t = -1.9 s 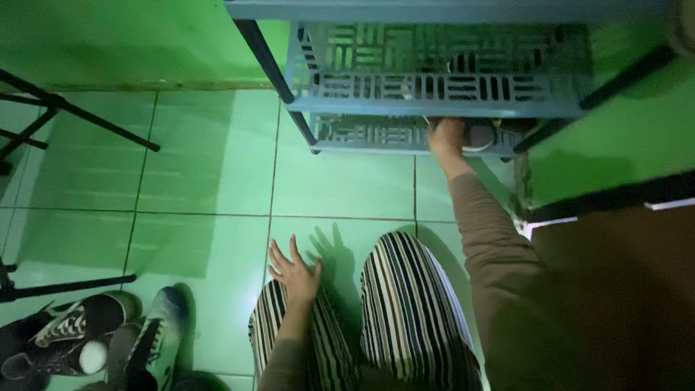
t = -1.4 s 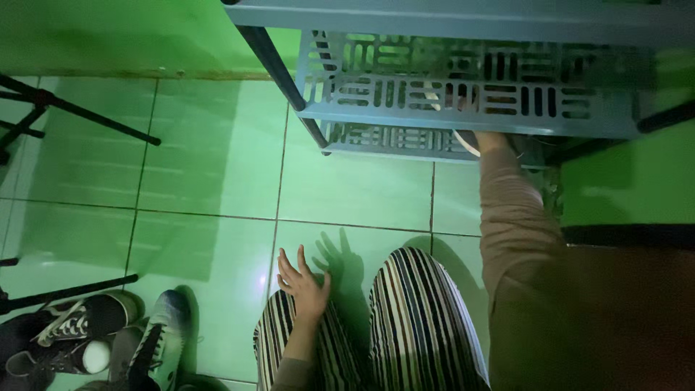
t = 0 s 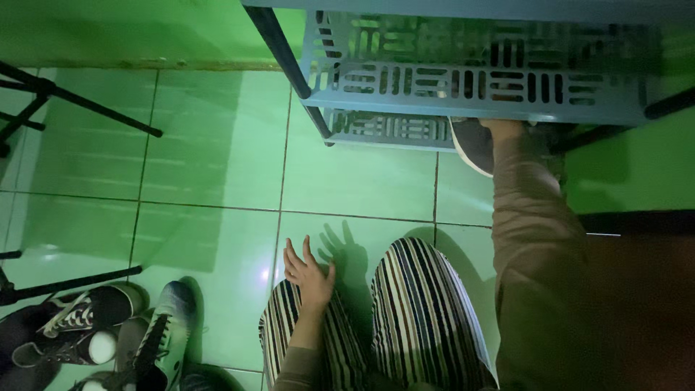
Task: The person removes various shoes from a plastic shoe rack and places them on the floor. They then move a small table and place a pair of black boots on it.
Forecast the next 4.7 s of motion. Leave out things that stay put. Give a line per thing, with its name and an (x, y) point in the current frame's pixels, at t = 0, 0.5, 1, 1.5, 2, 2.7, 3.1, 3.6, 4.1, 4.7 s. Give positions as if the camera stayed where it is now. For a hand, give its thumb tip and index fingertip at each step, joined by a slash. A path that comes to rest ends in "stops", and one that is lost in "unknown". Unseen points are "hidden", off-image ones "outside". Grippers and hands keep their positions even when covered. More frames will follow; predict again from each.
gray sneaker with white sole: (474, 143) (468, 148) (336, 234) (203, 344) outside outside outside outside outside outside
black soccer shoe with yellow mark: hidden (443, 120) (310, 205) outside outside outside outside outside outside outside
black soccer shoe with lime lining: (208, 379) (208, 379) (208, 379) (208, 379) outside (241, 362) (254, 335) (259, 317) (262, 327) (269, 323)
left hand: (333, 265)/(305, 237) (330, 265)/(301, 240) (295, 297)/(258, 278) outside outside outside outside outside outside outside
right hand: (479, 90)/(486, 72) (471, 121)/(470, 111) (315, 242)/(314, 223) outside outside outside outside outside outside outside/(238, 359)

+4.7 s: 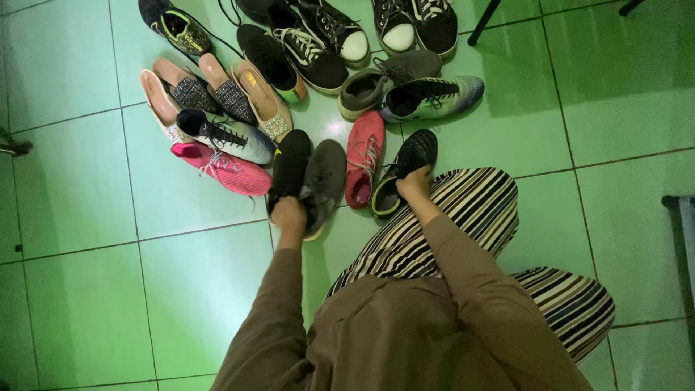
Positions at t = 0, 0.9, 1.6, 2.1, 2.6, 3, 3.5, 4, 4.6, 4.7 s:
gray sneaker with white sole: (323, 185) (333, 159) (332, 161) (332, 160) (333, 148) (329, 156) (329, 156) (329, 156) (330, 144) (329, 140)
black soccer shoe with yellow mark: (289, 171) (297, 150) (298, 149) (298, 147) (292, 153) stops
coral red lace-up sneaker: (364, 157) (367, 154) (367, 155) (369, 151) (376, 148) (370, 152) (369, 127) stops
black soccer shoe with lime lining: (406, 169) (398, 165) (396, 168) (394, 167) (397, 166) (402, 160) (415, 149) (416, 146) (411, 142) (411, 140)
left hand: (293, 201)/(290, 203) (319, 176)/(312, 180) (318, 175)/(312, 179) (319, 172)/(313, 177) (347, 167)/(316, 165) (373, 178)/(366, 190) (383, 164)/(378, 154) (376, 168)/(357, 187) (332, 161)/(308, 164) (330, 157)/(307, 156)
right hand: (398, 180)/(432, 165) (396, 171)/(419, 159) (396, 169)/(420, 156) (409, 145)/(424, 126) (408, 151)/(416, 135) (413, 158)/(415, 139) (480, 130)/(481, 113) (421, 149)/(440, 141) (408, 150)/(421, 124) (407, 146)/(413, 122)

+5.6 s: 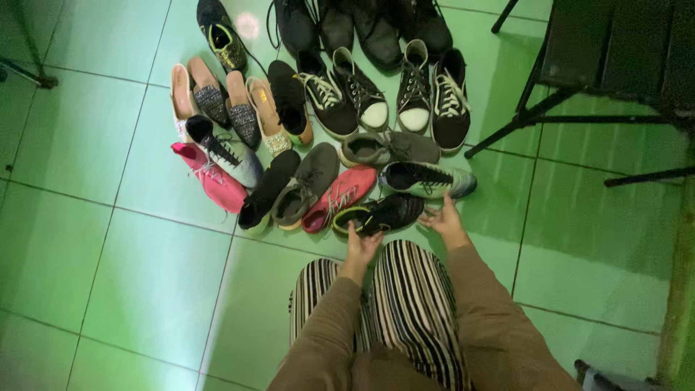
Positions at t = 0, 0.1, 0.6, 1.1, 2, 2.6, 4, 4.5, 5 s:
left hand: (350, 217)/(372, 218) (351, 214)/(376, 208) (358, 208)/(378, 211) (365, 210)/(325, 213) (362, 296)/(328, 264) (360, 380)/(309, 337) unknown
right hand: (446, 190)/(450, 199) (442, 186)/(444, 192) (431, 171)/(438, 169) (389, 178)/(408, 161) (389, 268)/(401, 234) (372, 346)/(382, 290) unknown

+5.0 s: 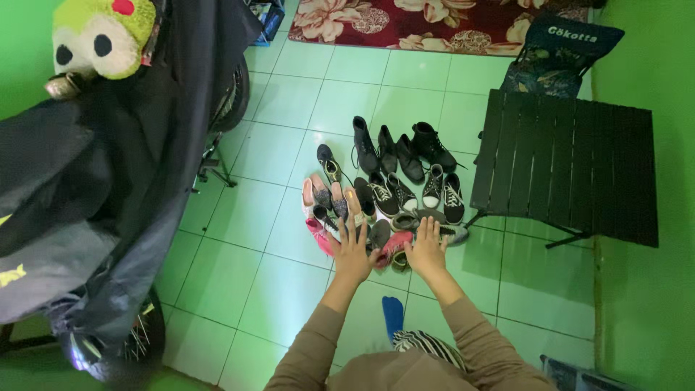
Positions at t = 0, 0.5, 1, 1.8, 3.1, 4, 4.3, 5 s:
left hand: (379, 250)/(363, 217) (348, 229)/(334, 198) (312, 206)/(311, 172) (287, 151)/(294, 122) (310, 33)/(329, 15) outside outside outside
right hand: (406, 243)/(427, 217) (375, 221)/(394, 195) (351, 218)/(379, 206) (329, 175)/(358, 172) (329, 71)/(347, 76) outside/(455, 9) outside/(479, 5) (528, 22)/(531, 35)

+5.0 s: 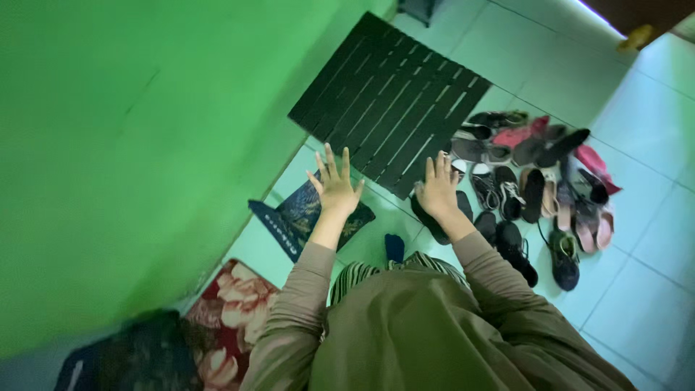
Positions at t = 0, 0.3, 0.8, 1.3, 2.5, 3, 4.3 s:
left hand: (363, 184)/(344, 150) (376, 166)/(372, 128) (426, 185)/(441, 151) (448, 189)/(466, 155) (449, 166)/(464, 131) (439, 138)/(458, 107) (416, 134)/(426, 112)
right hand: (417, 186)/(432, 159) (423, 182)/(443, 159) (459, 218)/(487, 208) (486, 219)/(514, 212) (482, 193)/(511, 184) (459, 179)/(489, 175) (415, 148)/(433, 141)

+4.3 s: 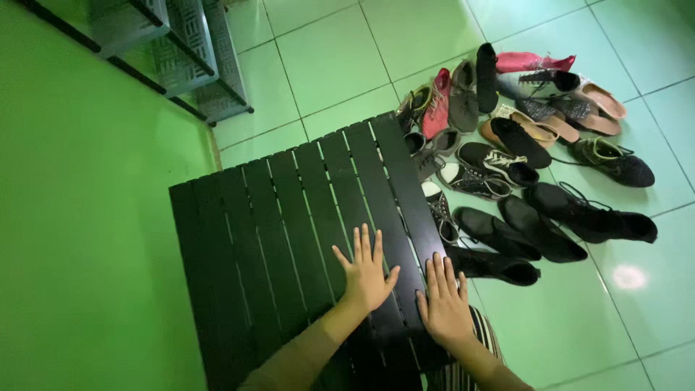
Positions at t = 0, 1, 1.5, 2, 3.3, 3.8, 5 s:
black lace-up boot: (494, 266) (494, 266) (494, 266) (494, 266) (494, 266) (494, 266) (572, 281)
left hand: (397, 269)/(376, 233) (396, 296)/(381, 264) (398, 303)/(381, 270) (394, 302)/(379, 270) (400, 326)/(384, 294) (432, 301)/(416, 266) (438, 308)/(431, 272)
right hand: (420, 293)/(432, 262) (415, 301)/(431, 276) (421, 297)/(445, 273) (420, 296)/(446, 273) (427, 327)/(451, 304) (483, 283)/(501, 267) (620, 285)/(621, 284)

